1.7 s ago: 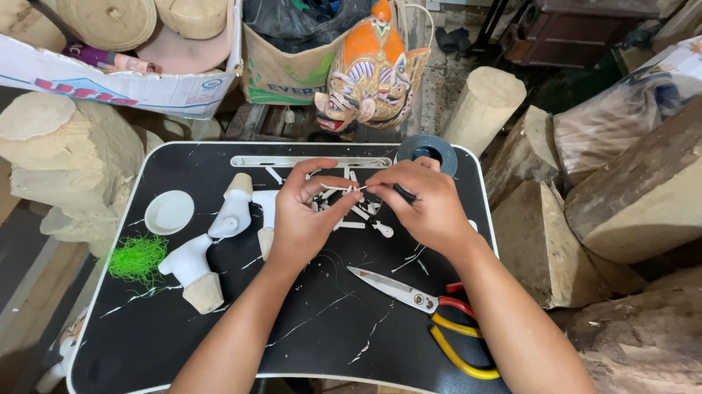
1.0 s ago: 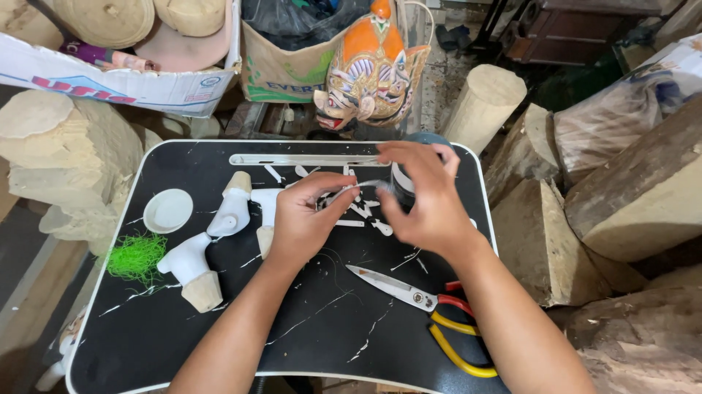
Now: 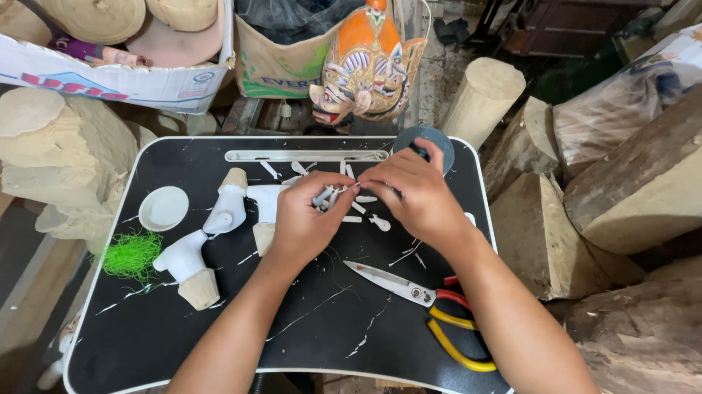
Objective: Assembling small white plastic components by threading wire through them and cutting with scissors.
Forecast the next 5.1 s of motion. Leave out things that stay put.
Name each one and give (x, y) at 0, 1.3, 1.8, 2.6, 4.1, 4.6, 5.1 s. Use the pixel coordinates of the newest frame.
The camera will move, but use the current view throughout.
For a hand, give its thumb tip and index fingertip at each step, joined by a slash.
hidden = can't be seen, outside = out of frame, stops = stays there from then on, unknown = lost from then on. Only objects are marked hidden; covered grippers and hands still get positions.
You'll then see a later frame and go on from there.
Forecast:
scissors with red and yellow handles: (426, 297) (426, 297) (426, 297) (426, 297) (381, 207) stops
small white jointed puppet limb: (329, 198) (338, 228) (341, 214) (336, 218) (333, 237) stops
length of thin white wire: (353, 186) (360, 189) (354, 189) (341, 185) stops
left hand: (353, 187)/(353, 180) (364, 213)/(368, 181) (359, 193)/(360, 186) (343, 187)/(347, 181) (350, 189)/(353, 182) stops
right hand: (365, 182)/(365, 181) (373, 173)/(373, 176) (370, 179)/(371, 181) (409, 304)/(420, 274) (363, 204)/(368, 175) (376, 239)/(388, 186) (389, 247)/(394, 201)

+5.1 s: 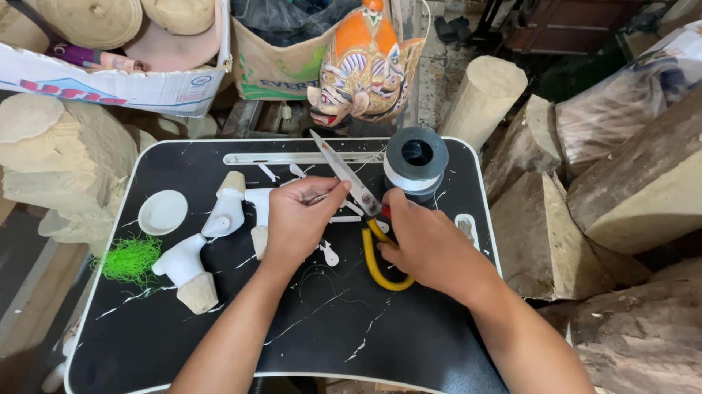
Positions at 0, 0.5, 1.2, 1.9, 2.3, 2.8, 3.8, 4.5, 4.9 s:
scissors with red and yellow handles: (374, 210) (398, 194) (436, 239) (422, 230) (417, 226) (419, 224) (383, 308) (377, 291) (377, 291)
small white jointed puppet limb: (327, 238) (329, 231) (328, 230) (328, 230) (327, 230) (328, 231) (327, 227) (335, 219) (336, 221)
length of thin white wire: (332, 192) (325, 187) (322, 186) (325, 187) (326, 189) (326, 189) (333, 196) (346, 183) (348, 186)
left hand: (348, 188)/(346, 183) (335, 182)/(338, 179) (334, 180)/(335, 179) (338, 184)/(342, 182) (339, 186)/(342, 183) (339, 186)/(343, 183) (334, 181)/(338, 176) (345, 188)/(349, 180) (346, 191)/(349, 182)
right hand: (386, 250)/(391, 204) (380, 219)/(402, 195) (431, 266)/(448, 259) (416, 251)/(435, 257) (410, 244)/(430, 255) (411, 240)/(435, 252) (414, 316)/(377, 293) (372, 232)/(366, 218) (351, 205)/(345, 193)

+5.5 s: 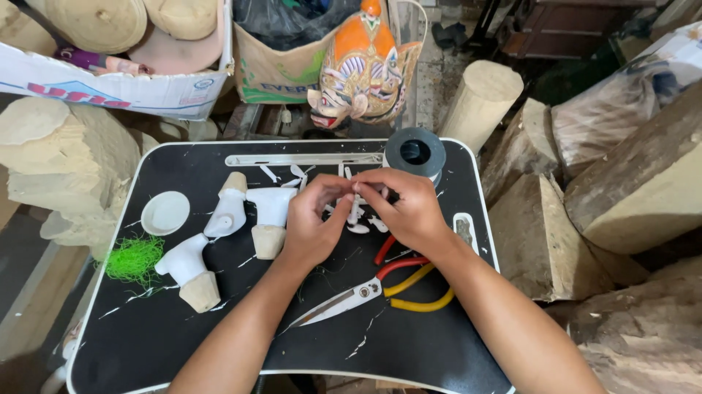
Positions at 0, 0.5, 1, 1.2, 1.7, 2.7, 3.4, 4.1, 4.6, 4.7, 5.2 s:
small white jointed puppet limb: (353, 212) (354, 213) (358, 208) (359, 201) (359, 198) (362, 204) (356, 203) (361, 215) (360, 210) (360, 206) (352, 203)
length of thin white wire: (353, 186) (352, 189) (347, 182) (348, 177) (334, 172) (332, 177) (335, 177) (347, 177) (349, 185) stops
left hand: (352, 196)/(352, 181) (354, 192)/(353, 191) (351, 188)/(352, 188) (350, 187)/(350, 187) (347, 186)/(348, 186) (344, 186)/(344, 186) (347, 189)/(347, 188) (350, 190)/(351, 189) (351, 190)/(350, 188) (348, 189)/(347, 186) (339, 182)/(338, 182)
right hand: (359, 183)/(353, 176) (354, 184)/(347, 179) (358, 185)/(351, 174) (358, 186)/(352, 174) (346, 200)/(352, 180) (351, 200)/(355, 185) (356, 196)/(354, 191) (363, 192)/(360, 190) (362, 188)/(360, 183) (364, 187)/(361, 183) (369, 185)/(366, 183)

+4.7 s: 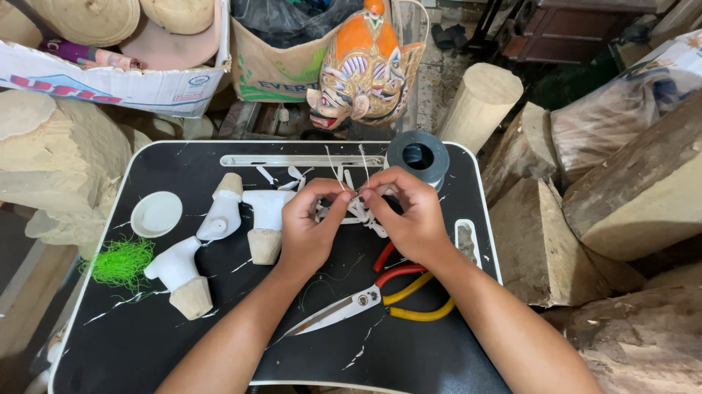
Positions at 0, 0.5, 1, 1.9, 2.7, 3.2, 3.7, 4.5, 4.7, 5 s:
small white jointed puppet limb: (361, 212) (353, 209) (358, 209) (351, 224) (351, 228) (361, 223) (369, 224) (358, 218) (357, 217) (363, 226)
length of thin white wire: (351, 189) (349, 189) (342, 189) (351, 194) (362, 188) (366, 192) (364, 192) (351, 193) stops
left hand: (349, 194)/(349, 191) (340, 187)/(339, 187) (344, 191)/(342, 194) (348, 194)/(345, 190) (355, 198)/(358, 195) (361, 201)/(358, 191) (363, 202)/(365, 203) (353, 196)/(353, 195) (352, 199)/(348, 188) (353, 200)/(338, 181)
right hand: (366, 193)/(363, 188) (371, 191)/(369, 188) (373, 189)/(370, 186) (365, 191)/(365, 187) (357, 202)/(360, 194) (363, 194)/(375, 168) (367, 194)/(373, 180) (359, 205)/(362, 189) stops

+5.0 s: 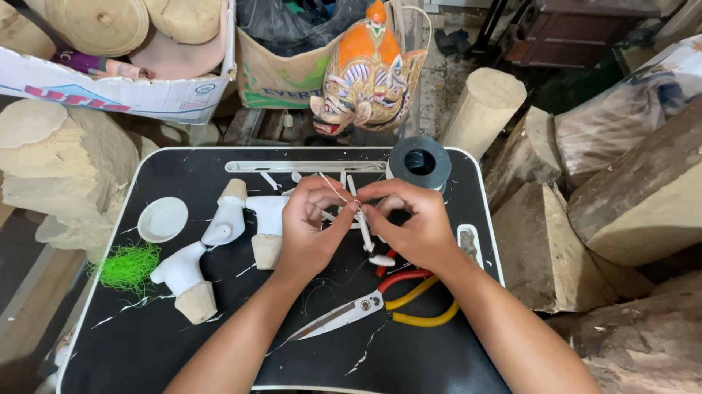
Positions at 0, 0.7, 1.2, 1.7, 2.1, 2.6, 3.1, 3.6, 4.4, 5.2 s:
small white jointed puppet limb: (365, 232) (367, 227) (365, 226) (363, 231) (366, 230) (365, 230) (360, 229) (361, 229) (369, 215) (357, 226)
length of thin white wire: (348, 198) (354, 196) (355, 199) (356, 203) (357, 203) (359, 203) (355, 202) (360, 202) (376, 193) (363, 195)
left hand: (356, 205)/(341, 188) (357, 203)/(335, 193) (350, 198)/(335, 194) (352, 201)/(342, 206) (355, 202)/(342, 208) (358, 204)/(345, 209) (356, 202)/(342, 207) (355, 203)/(340, 207) (352, 204)/(342, 206) (348, 202)/(318, 185)
right hand: (365, 210)/(358, 193) (368, 207)/(359, 195) (360, 208)/(355, 201) (366, 203)/(355, 200) (364, 205)/(355, 201) (374, 199)/(363, 193) (367, 203)/(358, 195) (369, 203)/(360, 187) (407, 174)/(412, 165) (389, 184)/(402, 167)

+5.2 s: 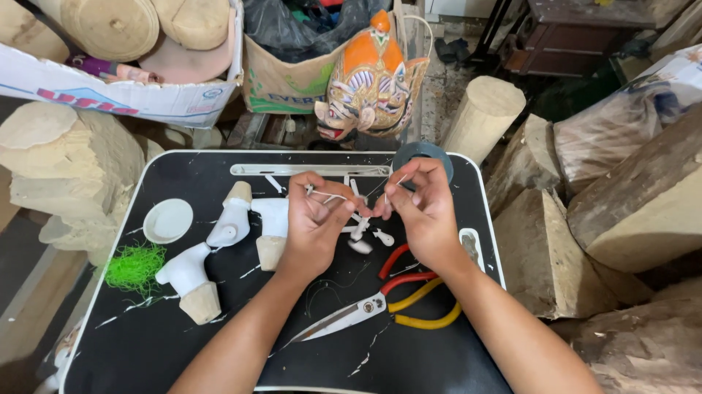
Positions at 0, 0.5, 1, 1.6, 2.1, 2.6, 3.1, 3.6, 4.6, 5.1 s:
length of thin white wire: (366, 197) (377, 196) (376, 198) (366, 206) (349, 206) (361, 207) (357, 206) (359, 204) (362, 209) (365, 209)
left hand: (352, 203)/(323, 187) (368, 209)/(331, 167) (379, 219)/(369, 190) (367, 210)/(359, 198) (360, 204)/(358, 205) (361, 203)/(359, 210) (357, 198)/(351, 208) (359, 203)/(350, 215) (363, 208)/(347, 218) (361, 208)/(344, 220)
right hand: (393, 186)/(405, 170) (384, 190)/(401, 169) (371, 202)/(394, 168) (371, 219)/(374, 173) (363, 225)/(366, 186) (358, 223)/(365, 197) (361, 223)/(364, 193) (366, 205)/(357, 200) (366, 212)/(359, 210) (376, 203)/(366, 206)

